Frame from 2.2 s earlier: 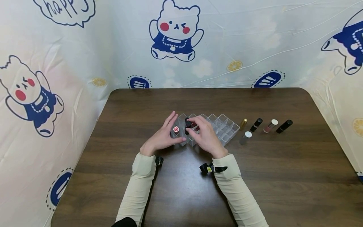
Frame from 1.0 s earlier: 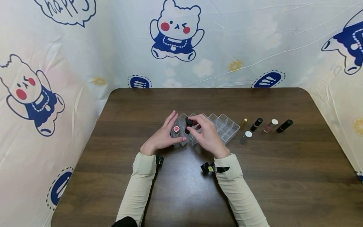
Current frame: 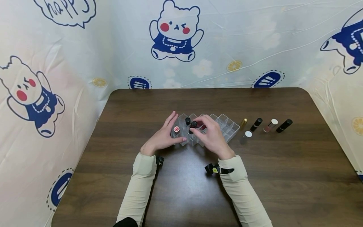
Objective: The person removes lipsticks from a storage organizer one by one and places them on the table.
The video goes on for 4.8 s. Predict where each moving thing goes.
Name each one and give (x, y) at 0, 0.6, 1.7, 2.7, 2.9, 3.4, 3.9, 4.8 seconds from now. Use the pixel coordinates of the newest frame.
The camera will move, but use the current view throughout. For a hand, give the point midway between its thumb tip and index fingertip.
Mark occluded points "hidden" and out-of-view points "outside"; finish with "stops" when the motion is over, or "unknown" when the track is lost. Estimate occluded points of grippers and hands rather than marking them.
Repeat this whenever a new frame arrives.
black lipstick tube: (193, 127) (199, 127) (224, 123) (249, 123) (253, 124) (258, 123) (264, 124) (268, 128)
right hand: (187, 126) (194, 124) (220, 121) (245, 120) (250, 120) (255, 120) (261, 122) (265, 125)

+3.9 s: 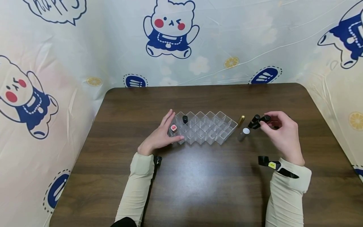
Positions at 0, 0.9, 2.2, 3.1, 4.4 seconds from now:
black lipstick tube: (261, 122) (265, 125) (259, 133) stops
right hand: (259, 119) (262, 123) (256, 130) stops

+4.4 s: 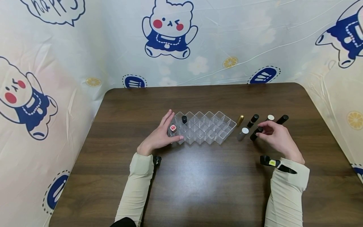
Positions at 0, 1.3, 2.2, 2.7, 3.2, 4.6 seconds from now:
right hand: (252, 130) (254, 128) (259, 121) (243, 122) (214, 126) (178, 119)

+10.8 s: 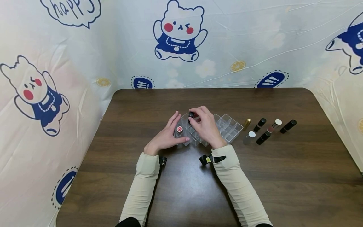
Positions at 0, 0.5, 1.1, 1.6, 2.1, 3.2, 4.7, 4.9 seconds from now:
black lipstick tube: (191, 117) (191, 117) (192, 117) (194, 117) (198, 117) (207, 117) (222, 119) (224, 118)
right hand: (184, 115) (184, 114) (185, 113) (188, 113) (192, 113) (202, 113) (217, 114) (219, 114)

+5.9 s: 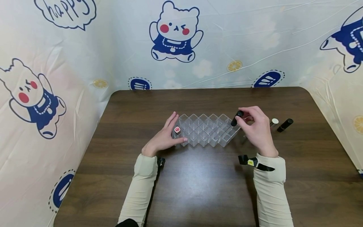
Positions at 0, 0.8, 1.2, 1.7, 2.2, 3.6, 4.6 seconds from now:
black lipstick tube: (237, 118) (251, 118) (259, 118) (266, 119) (273, 120) (279, 129) (276, 136)
right hand: (233, 114) (248, 114) (257, 114) (263, 114) (270, 115) (277, 124) (275, 132)

